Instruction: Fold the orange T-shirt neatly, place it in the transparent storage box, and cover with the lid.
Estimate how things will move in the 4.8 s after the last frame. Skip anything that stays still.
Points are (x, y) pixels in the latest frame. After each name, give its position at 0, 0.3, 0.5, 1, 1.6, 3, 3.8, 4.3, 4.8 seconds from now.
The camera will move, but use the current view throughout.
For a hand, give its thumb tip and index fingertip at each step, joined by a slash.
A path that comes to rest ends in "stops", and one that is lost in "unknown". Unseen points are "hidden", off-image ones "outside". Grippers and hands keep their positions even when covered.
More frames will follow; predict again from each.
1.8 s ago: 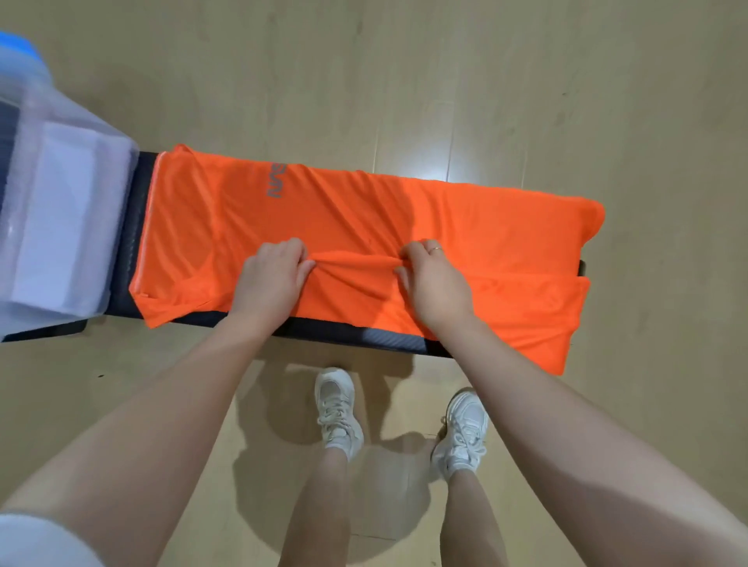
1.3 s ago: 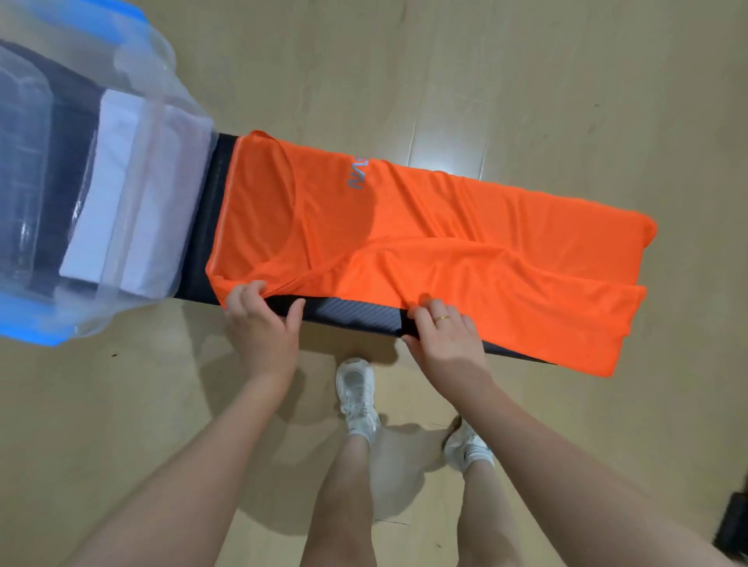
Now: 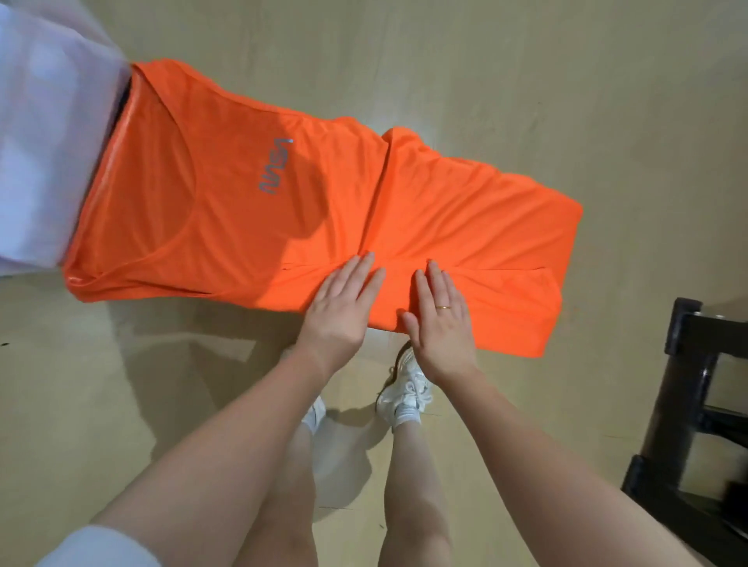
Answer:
orange T-shirt: (333, 216) (338, 223) (351, 227) (383, 222) (361, 213) (350, 233) (410, 236) (414, 234) (428, 234)
left hand: (359, 305)/(381, 270) (420, 303)/(421, 270) (450, 303)/(455, 265) (399, 199)/(397, 166) (353, 131)/(345, 131) (430, 264)/(432, 236) (468, 239)/(464, 232) (496, 234)/(473, 229) (516, 221)/(503, 203)
right hand: (404, 309)/(418, 274) (536, 305)/(550, 288) (553, 310)/(555, 313) (503, 209)/(497, 189) (416, 147)/(432, 146) (526, 236)/(519, 216) (582, 252)/(590, 257) (597, 247)/(589, 254) (592, 213)/(584, 218)

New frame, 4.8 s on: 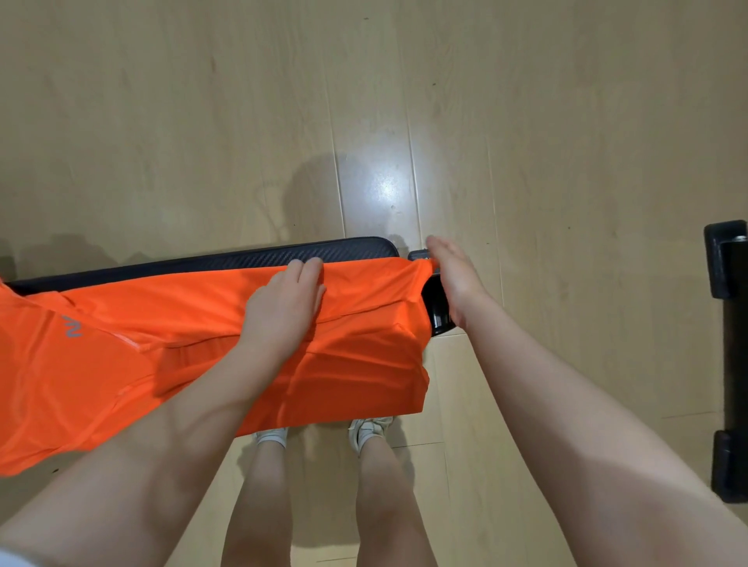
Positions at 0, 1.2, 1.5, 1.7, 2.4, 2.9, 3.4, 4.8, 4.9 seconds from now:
orange T-shirt: (199, 351) (188, 363) (184, 368) (185, 365) (166, 340) (92, 345) (130, 346) (103, 356) (102, 358)
left hand: (324, 285)/(313, 267) (288, 331)/(283, 329) (247, 325)/(251, 310) (189, 312)/(186, 296) outside/(23, 284) outside outside/(4, 300) outside outside/(7, 456)
right hand: (423, 238)/(416, 246) (427, 301)/(425, 301) (376, 305)/(383, 273) (308, 292)/(308, 268) (114, 308)/(115, 302) (60, 309)/(73, 309) (139, 287)/(143, 269) (39, 426)/(46, 416) (41, 420)/(38, 416)

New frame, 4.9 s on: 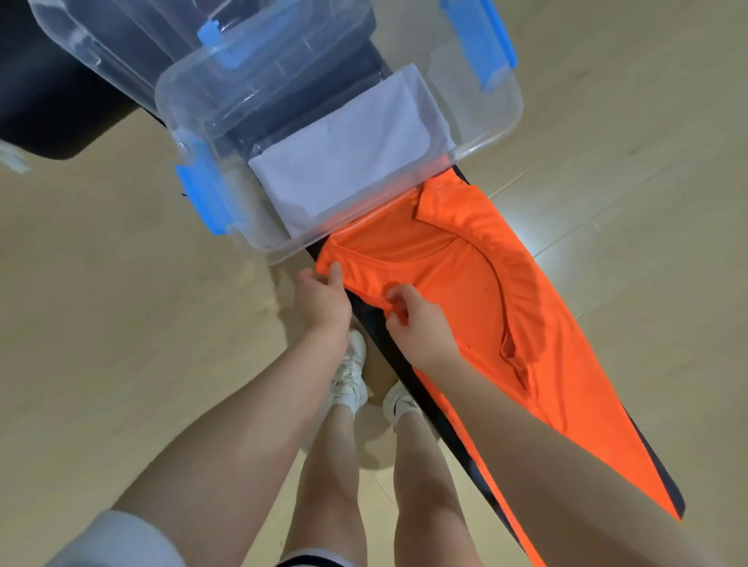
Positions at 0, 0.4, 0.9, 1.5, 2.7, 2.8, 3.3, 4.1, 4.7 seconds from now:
orange T-shirt: (497, 357) (496, 361) (491, 351) (514, 358) (521, 425) (517, 427) (528, 433) (528, 439) (517, 426)
left hand: (329, 263)/(317, 273) (354, 250)/(352, 252) (349, 247)/(335, 237) (387, 249)/(387, 247) (453, 420)/(466, 392) (445, 421)/(439, 397) (467, 407)/(466, 404) (459, 429)/(437, 420) (499, 472)/(465, 386)
right hand: (394, 314)/(386, 300) (406, 296)/(405, 296) (455, 233)/(454, 227) (477, 198)/(474, 195) (571, 381)/(555, 371) (563, 364)/(564, 372) (565, 365)/(569, 363) (590, 400)/(608, 388) (555, 374)/(579, 334)

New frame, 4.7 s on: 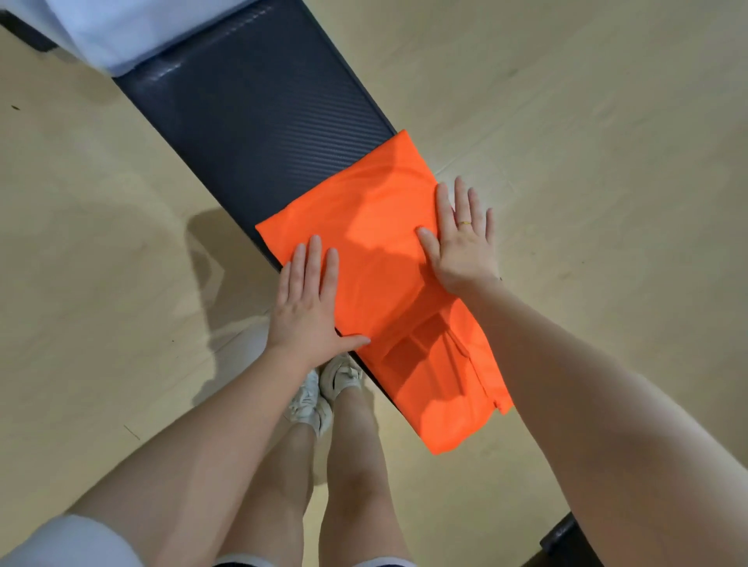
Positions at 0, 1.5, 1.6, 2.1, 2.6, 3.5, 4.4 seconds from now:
orange T-shirt: (386, 286) (430, 340) (444, 353) (407, 288) (378, 257) stops
left hand: (371, 336)/(326, 244) (470, 467)/(445, 458) (468, 473)/(441, 473) (366, 299)/(360, 310) (295, 235)/(305, 232) (394, 305)/(337, 255) (356, 352)/(347, 358)
right hand: (420, 229)/(441, 188) (545, 412)/(553, 394) (560, 412)/(569, 395) (478, 259)/(466, 246) (416, 168)/(421, 173) (376, 270)/(367, 225) (479, 274)/(485, 265)

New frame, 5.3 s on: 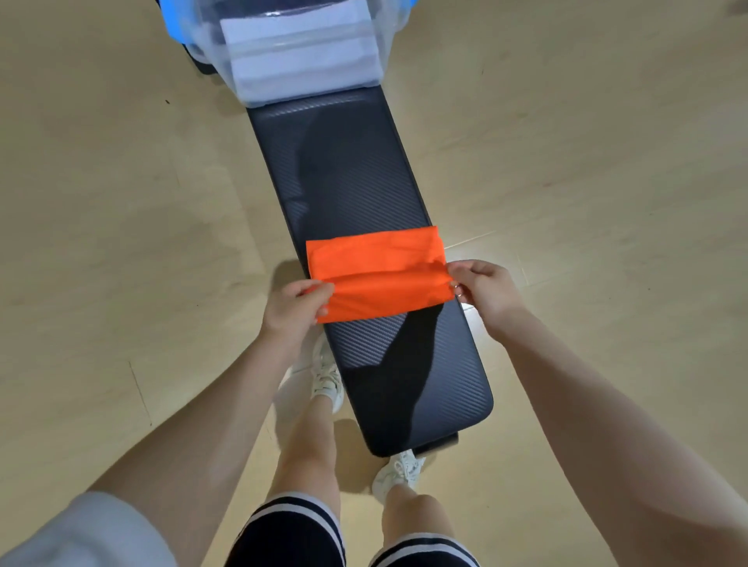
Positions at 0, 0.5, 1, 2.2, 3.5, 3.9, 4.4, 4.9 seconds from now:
orange T-shirt: (380, 275) (381, 267) (378, 264) (353, 296) (306, 45) (302, 36) (310, 55) (310, 55)
left hand: (328, 285)/(326, 283) (321, 229)/(319, 233) (350, 282)/(341, 244) (280, 280)/(280, 272) (254, 20)/(255, 13) (262, 32)/(258, 5) outside outside
right hand: (448, 273)/(443, 270) (437, 233)/(434, 240) (358, 282)/(366, 248) (417, 302)/(418, 292) (358, 5)/(366, 20) (345, 11)/outside outside outside

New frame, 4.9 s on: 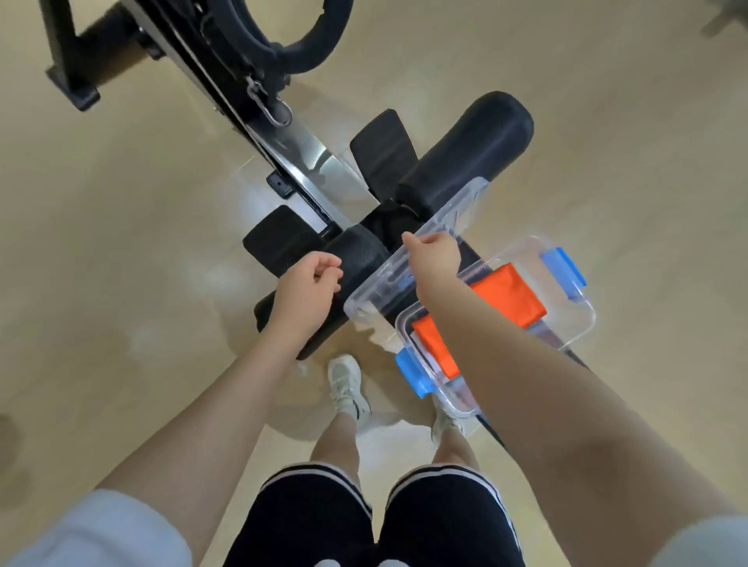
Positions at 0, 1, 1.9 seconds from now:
transparent lid with blue handle: (418, 254) (470, 311) (462, 317)
left hand: (332, 268)/(340, 261) (482, 372)/(522, 323) (472, 384)/(500, 326)
right hand: (408, 235)/(411, 254) (529, 358)/(541, 360) (554, 262)/(563, 255)

